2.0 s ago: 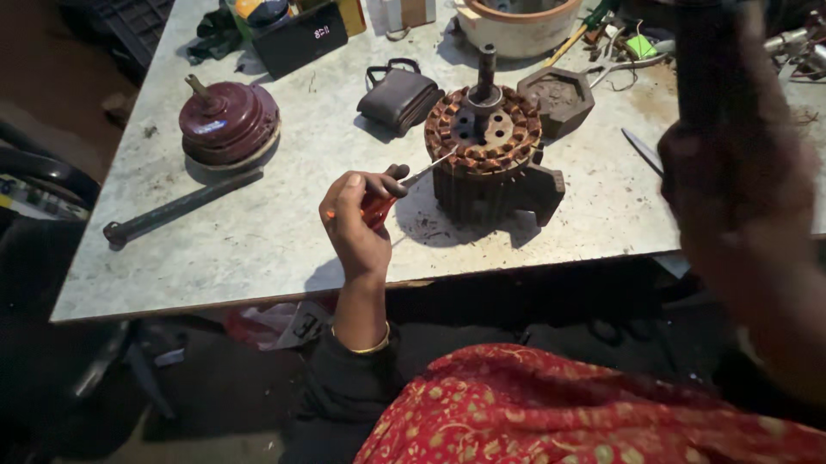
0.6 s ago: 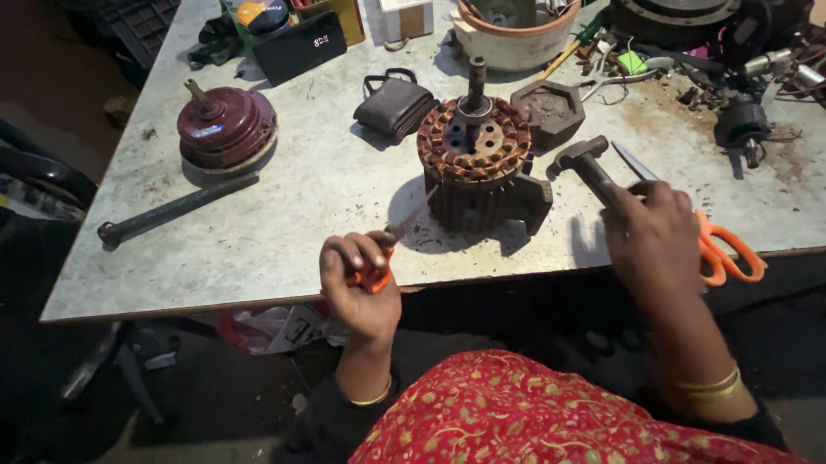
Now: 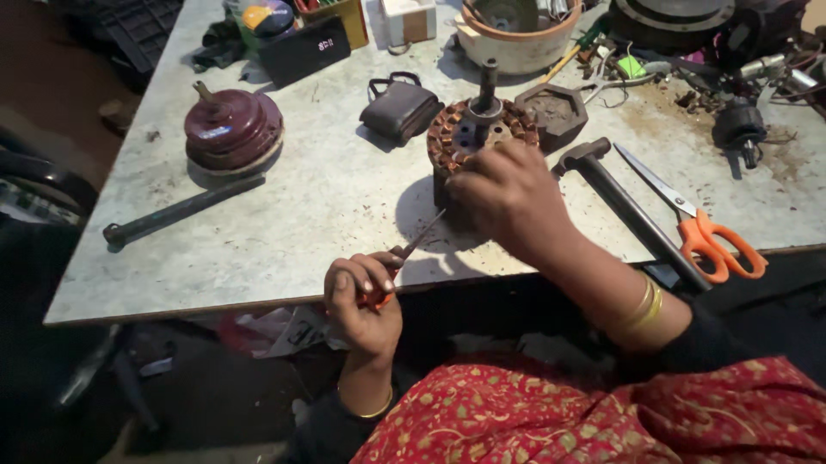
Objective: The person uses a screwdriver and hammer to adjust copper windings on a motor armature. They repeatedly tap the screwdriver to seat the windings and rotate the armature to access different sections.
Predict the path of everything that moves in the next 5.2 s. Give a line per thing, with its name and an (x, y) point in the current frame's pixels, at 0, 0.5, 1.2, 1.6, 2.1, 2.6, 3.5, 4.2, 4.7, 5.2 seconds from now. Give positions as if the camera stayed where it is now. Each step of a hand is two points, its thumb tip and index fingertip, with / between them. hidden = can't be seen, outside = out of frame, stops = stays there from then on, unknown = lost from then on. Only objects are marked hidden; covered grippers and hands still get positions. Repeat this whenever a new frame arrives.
small orange-handled scissors: (398, 262) (386, 259) (396, 255) (404, 259) (434, 270) (438, 265) (391, 216) (404, 197) (405, 195) (403, 189)
left hand: (341, 276)/(364, 286) (332, 268)/(355, 282) (339, 268)/(361, 282) (348, 271)/(370, 281) (391, 303)/(417, 265) (405, 281)/(416, 255) (373, 223)/(385, 212) (397, 209)/(406, 195) (403, 215)/(410, 202) (392, 197)/(404, 191)
right hand: (466, 199)/(453, 180) (469, 196)/(460, 164) (524, 139)/(511, 116) (462, 278)/(461, 243) (446, 306)/(446, 273) (447, 295)/(446, 272) (524, 226)/(519, 210) (516, 147)/(523, 118) (478, 97)/(471, 69) (482, 96)/(480, 70)

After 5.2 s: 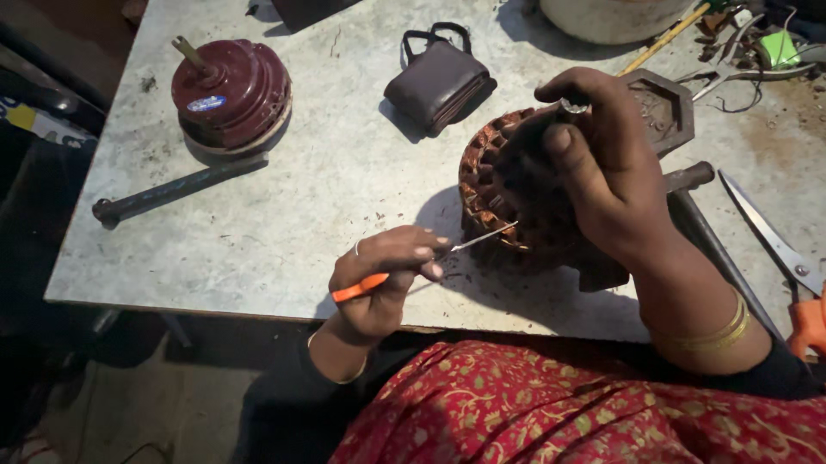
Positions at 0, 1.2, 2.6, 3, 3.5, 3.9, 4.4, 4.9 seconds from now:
small orange-handled scissors: (423, 259) (432, 290) (421, 261) (424, 260) (426, 259) (435, 279) (428, 275) (422, 285)
metal claw hammer: (716, 255) (716, 255) (716, 255) (716, 255) (716, 255) (716, 255) (725, 273) (735, 298)
left hand: (407, 274)/(426, 257) (394, 296)/(413, 282) (381, 267)/(409, 270) (380, 267)/(408, 274) (323, 278)/(407, 277) (361, 296)/(419, 267) (329, 298)/(412, 285) (299, 312)/(413, 288)
right hand: (558, 137)/(562, 94) (547, 138)/(549, 93) (548, 142)/(555, 90) (547, 140)/(553, 91) (542, 148)/(555, 80) (716, 293)/(758, 255) (735, 317)/(761, 277) (737, 400)/(788, 308)

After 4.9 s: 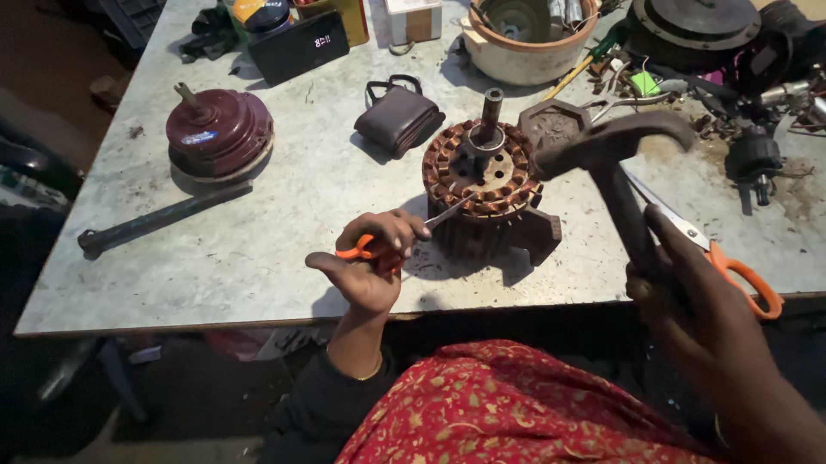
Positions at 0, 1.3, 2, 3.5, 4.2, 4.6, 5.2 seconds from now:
small orange-handled scissors: (405, 237) (400, 244) (405, 243) (409, 252) (370, 265) (391, 255) (376, 230)
metal claw hammer: (639, 238) (594, 215) (544, 234) (638, 225) (620, 204) stops
left hand: (303, 264)/(397, 244) (287, 284)/(401, 247) (285, 284)/(403, 249) (310, 247)/(367, 266) (272, 288)/(339, 291) (379, 237)/(394, 250) (363, 68)/(328, 16)
right hand: (649, 299)/(666, 224) (634, 273)/(636, 248) (568, 273)/(549, 211) (633, 259)/(642, 205) (568, 208)/(573, 149) (498, 134)/(495, 92) (514, 124)/(499, 118)

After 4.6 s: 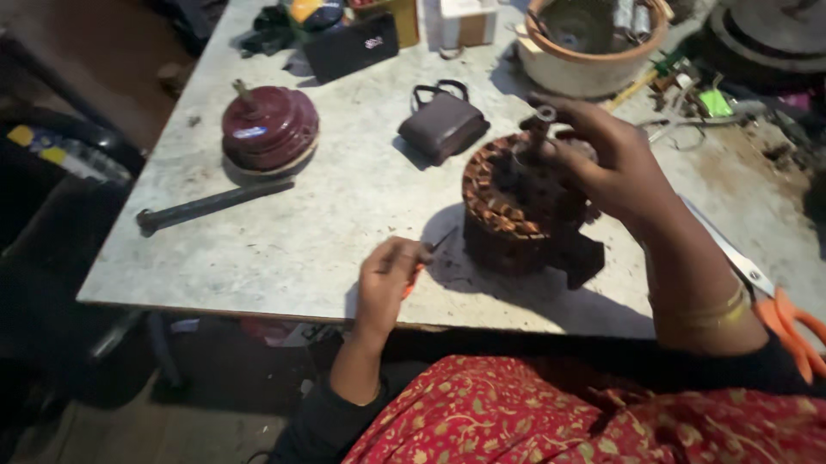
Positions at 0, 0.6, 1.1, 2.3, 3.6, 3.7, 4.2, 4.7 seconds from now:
small orange-handled scissors: (421, 262) (408, 243) stops
left hand: (411, 244)/(424, 257) (412, 68)/(382, 14) (392, 40)/(367, 1) (398, 32)/outside (361, 31)/outside (365, 29)/outside (355, 24)/(352, 4) (349, 19)/(354, 4)
right hand: (549, 151)/(550, 106) (568, 141)/(551, 133) (571, 161)/(558, 142) (575, 142)/(551, 133) stops

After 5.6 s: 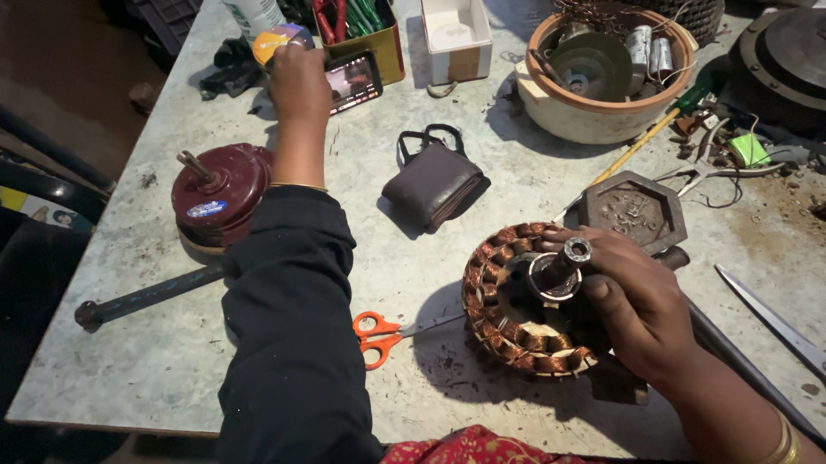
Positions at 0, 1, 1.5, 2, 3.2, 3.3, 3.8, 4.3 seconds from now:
small orange-handled scissors: (398, 333) (398, 333) (405, 349) (376, 381) (413, 373) (416, 382) (411, 378) (410, 376)
motor armature with copper windings: (543, 296) (533, 297) (540, 313) (540, 313) (541, 318) (537, 311) (532, 314) (529, 309)
left hand: (314, 63)/(324, 58) (396, 374)/(376, 326) (401, 435)/(381, 401) (312, 429)/(318, 418) (359, 439)/(377, 427) (363, 455)/(384, 435) (370, 463)/(385, 432) outside/(395, 431)
right hand: (591, 283)/(566, 251) (603, 261)/(567, 236) (689, 406)/(680, 362) outside/(445, 448) (561, 267)/(537, 244) (559, 261)/(539, 240) (556, 270)/(547, 250) (550, 266)/(545, 236)

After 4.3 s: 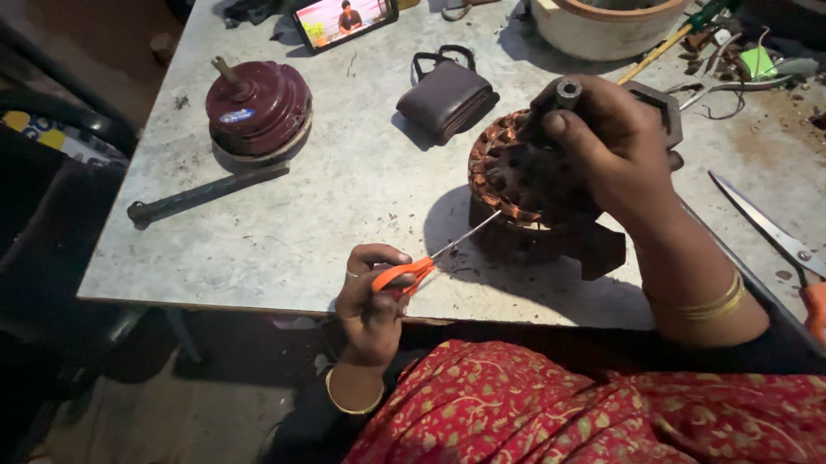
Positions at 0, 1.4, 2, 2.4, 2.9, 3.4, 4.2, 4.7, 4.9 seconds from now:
small orange-handled scissors: (425, 264) (432, 262) (440, 257) (438, 257) (455, 272) (441, 255) (442, 261) (442, 248) (451, 256)
left hand: (379, 296)/(410, 280) (393, 301)/(415, 278) (396, 284)/(415, 272) (393, 288)/(411, 271) (450, 308)/(442, 305) (401, 289)/(415, 273) (390, 290)/(413, 275) (387, 270)/(411, 266) (401, 287)/(421, 277)

